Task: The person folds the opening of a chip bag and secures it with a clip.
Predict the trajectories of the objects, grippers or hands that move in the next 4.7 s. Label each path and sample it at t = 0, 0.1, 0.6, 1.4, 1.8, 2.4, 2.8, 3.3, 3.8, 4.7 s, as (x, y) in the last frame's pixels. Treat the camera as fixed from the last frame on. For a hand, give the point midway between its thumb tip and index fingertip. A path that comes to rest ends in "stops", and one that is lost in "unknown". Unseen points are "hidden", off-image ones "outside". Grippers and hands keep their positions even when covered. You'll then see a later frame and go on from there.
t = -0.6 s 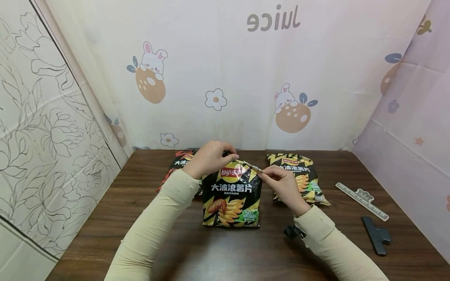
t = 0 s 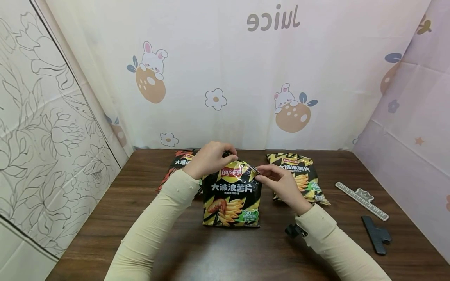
right hand: (264, 173) (264, 172) (261, 174) (260, 177) (262, 177) (269, 178) (291, 176) (327, 181) (358, 190) (389, 203)

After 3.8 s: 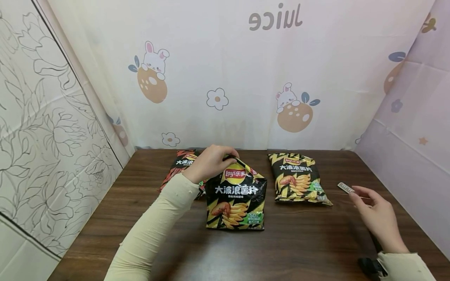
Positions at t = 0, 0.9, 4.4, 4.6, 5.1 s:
black bag clip: (379, 236) (379, 236) (376, 236) (374, 235) (365, 223)
right hand: (361, 191) (393, 204) (388, 233) (387, 228) (379, 212)

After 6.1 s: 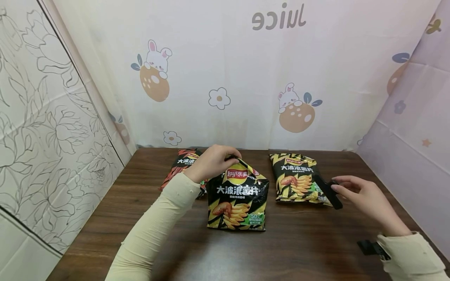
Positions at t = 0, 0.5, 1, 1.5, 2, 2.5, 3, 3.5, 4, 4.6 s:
black bag clip: (328, 191) (311, 174) (288, 162) (265, 162) (262, 164) (259, 165) (257, 165) (256, 167) stops
right hand: (341, 184) (324, 169) (299, 156) (276, 157) (272, 160) (270, 163) (269, 163) stops

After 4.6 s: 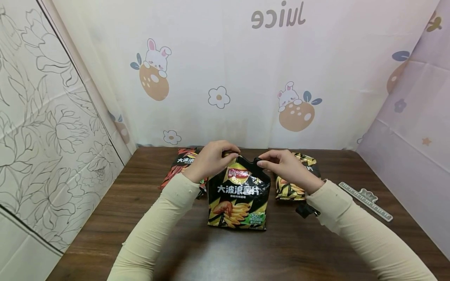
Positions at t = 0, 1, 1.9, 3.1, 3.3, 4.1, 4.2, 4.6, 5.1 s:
yellow and black chip bag: (238, 194) (242, 191) (243, 186) (245, 180) (245, 180) (245, 177) stops
black bag clip: (255, 168) (259, 166) (260, 162) (261, 156) (261, 156) (260, 155) stops
left hand: (246, 155) (230, 150) (229, 172) (232, 181) (233, 180) (234, 180) (234, 180) (234, 178) (233, 175)
right hand: (265, 163) (269, 160) (271, 156) (276, 149) (276, 149) (276, 159) (274, 162) (271, 169) (271, 169)

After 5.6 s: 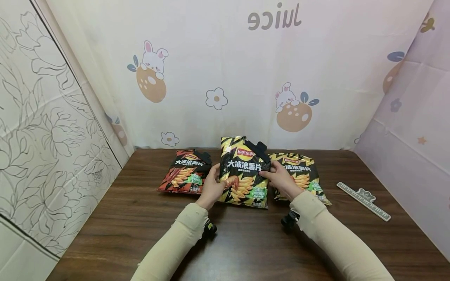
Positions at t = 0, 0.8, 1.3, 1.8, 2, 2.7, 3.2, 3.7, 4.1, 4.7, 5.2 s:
black bag clip: (258, 151) (254, 148) (252, 150) (251, 152) (251, 153) stops
left hand: (231, 172) (231, 170) (229, 171) (229, 171) (229, 171) (230, 174) (230, 174) (232, 171) (236, 166) (254, 168) (272, 178)
right hand: (270, 167) (268, 163) (267, 163) (266, 164) (266, 164) (265, 166) (266, 166) (267, 163) (271, 157) (293, 156) (316, 160)

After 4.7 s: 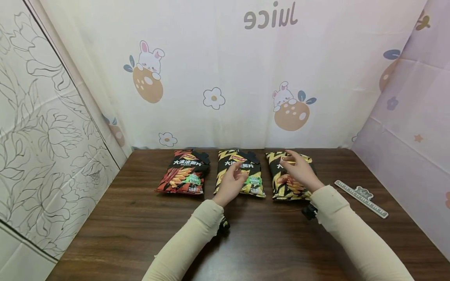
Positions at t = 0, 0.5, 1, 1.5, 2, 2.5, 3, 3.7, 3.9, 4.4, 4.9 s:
yellow and black chip bag: (293, 176) (293, 176) (293, 176) (293, 176) (293, 176) (293, 177) (296, 178) (298, 179) (298, 180) (294, 182) (289, 184)
left hand: (252, 167) (270, 177) (283, 183) (290, 186) (289, 185) (290, 187) (288, 187) (286, 188) (286, 189) (282, 188) (276, 186)
right hand: (291, 155) (314, 158) (323, 163) (323, 166) (323, 169) (324, 169) (326, 171) (326, 171) (326, 172) (322, 175) (316, 176)

